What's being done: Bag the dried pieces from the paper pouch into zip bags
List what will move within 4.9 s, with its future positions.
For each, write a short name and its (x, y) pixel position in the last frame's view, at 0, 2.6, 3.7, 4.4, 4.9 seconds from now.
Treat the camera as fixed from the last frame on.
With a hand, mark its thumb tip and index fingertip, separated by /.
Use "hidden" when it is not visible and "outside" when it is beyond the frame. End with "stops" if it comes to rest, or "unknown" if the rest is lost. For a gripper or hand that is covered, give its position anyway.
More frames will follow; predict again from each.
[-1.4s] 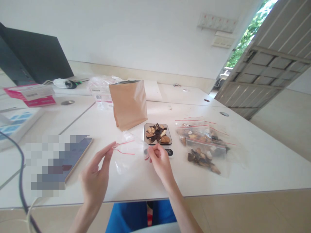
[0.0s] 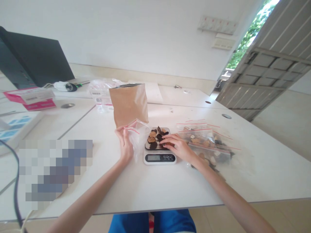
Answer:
clear zip bag with red seal: hidden (134, 138) (136, 138) (132, 135) (149, 143)
heap of brown dried pieces: (157, 138) (148, 110) (137, 139) (133, 140) (148, 148)
small dark dried pieces: hidden (162, 131) (155, 117) hidden hidden
right hand: (164, 144)/(159, 144) (140, 103)/(139, 109) (155, 122)/(152, 118) (143, 121)/(138, 119) (154, 142)/(161, 131)

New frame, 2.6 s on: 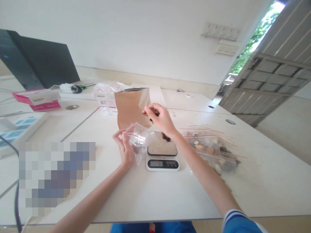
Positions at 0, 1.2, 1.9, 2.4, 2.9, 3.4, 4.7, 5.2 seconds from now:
clear zip bag with red seal: (138, 142) (139, 143) (136, 140) (154, 149) (161, 160) (162, 168) (160, 174) (160, 174)
heap of brown dried pieces: (153, 115) (140, 144) (136, 145) (152, 154) (159, 165) (160, 172) (158, 178) (158, 177)
small dark dried pieces: (166, 137) (160, 122) hidden hidden hidden hidden hidden hidden
left hand: (123, 134)/(124, 133) (125, 134)/(126, 133) (121, 131)/(121, 133) (135, 146)/(131, 142) (145, 146)/(144, 144) (144, 155)/(144, 153) (137, 161)/(137, 163) (140, 163)/(139, 164)
right hand: (145, 107)/(144, 113) (159, 126)/(156, 123) (147, 126)/(142, 123) (158, 148)/(166, 136) (180, 147)/(177, 150) (182, 159)/(177, 158) (188, 161)/(182, 163) (182, 163)/(181, 162)

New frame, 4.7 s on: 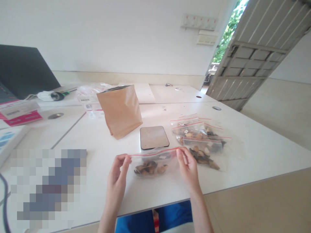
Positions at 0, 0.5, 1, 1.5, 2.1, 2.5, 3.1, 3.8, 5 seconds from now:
clear zip bag with red seal: (153, 166) (153, 166) (151, 166) (150, 168) (150, 170) (151, 171) (151, 174) (150, 175) (203, 158)
heap of brown dried pieces: (151, 169) (151, 168) (149, 170) (148, 171) (148, 174) (149, 175) (149, 178) (150, 179) (203, 163)
left hand: (129, 157)/(130, 160) (133, 159)/(132, 161) (135, 160)/(136, 160) (133, 160)/(135, 161) (140, 160)/(141, 160) (142, 163)/(141, 166) (147, 164)/(147, 164) (148, 163)/(148, 165) (141, 161)/(148, 171)
right hand: (177, 149)/(173, 152) (173, 152)/(172, 151) (166, 154)/(163, 154) (165, 154)/(163, 156) (161, 157)/(158, 157) (161, 156)/(158, 155) (155, 161)/(154, 162) (151, 165)/(149, 165) (214, 142)/(220, 134)

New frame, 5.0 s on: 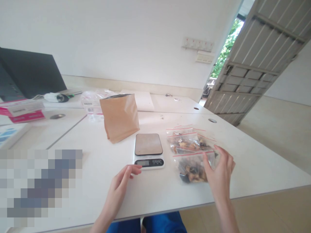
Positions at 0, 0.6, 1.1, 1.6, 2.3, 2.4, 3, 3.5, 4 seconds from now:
clear zip bag with red seal: (193, 168) (190, 169) (190, 168) (190, 169) (189, 169) (189, 169) (174, 149) (131, 158) (133, 163)
heap of brown dried pieces: (192, 173) (189, 172) (189, 172) (189, 173) (189, 173) (189, 173) (173, 150) hidden hidden
left hand: (132, 166)/(139, 177) (121, 153)/(114, 146) (120, 129)/(110, 122) unknown
right hand: (203, 153)/(210, 145) (197, 160)/(190, 157) (197, 161)/(190, 158) (197, 162)/(190, 158) (198, 161)/(190, 156) (198, 162)/(190, 154) (176, 148)/(177, 150) (127, 149)/(130, 155) (127, 154)/(131, 160)

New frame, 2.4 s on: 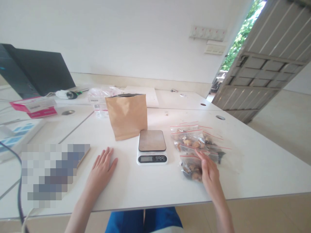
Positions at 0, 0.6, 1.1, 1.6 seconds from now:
clear zip bag with red seal: (193, 167) (177, 147) (134, 154) (136, 159)
heap of brown dried pieces: (192, 171) (176, 148) hidden hidden
left hand: (114, 161)/(112, 150) (131, 162)/(136, 161) (131, 147)/(131, 155) (133, 146)/(129, 157)
right hand: (202, 160)/(194, 152) (179, 147)/(180, 148) (130, 146)/(133, 151) (130, 150)/(134, 156)

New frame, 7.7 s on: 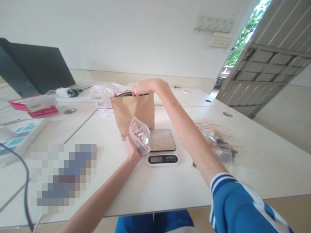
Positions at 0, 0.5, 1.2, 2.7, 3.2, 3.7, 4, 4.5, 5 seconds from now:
clear zip bag with red seal: (139, 136) (140, 136) (139, 136) (126, 133) (126, 133) (127, 132) (128, 133) (129, 132) (135, 133)
single dark dried piece: hidden hidden hidden (140, 141) (137, 135) (135, 82) (134, 87) hidden hidden
left hand: (132, 131)/(139, 129) (132, 132)/(138, 129) (132, 131)/(138, 130) (116, 131)/(122, 128) unknown
right hand: (139, 97)/(138, 98) (138, 94)/(131, 95) (130, 92)/(129, 97) (143, 134)/(140, 136) (141, 140)/(136, 141) (141, 81)/(133, 79) (138, 85)/(131, 84) (136, 91)/(130, 91) (143, 145)/(138, 148)

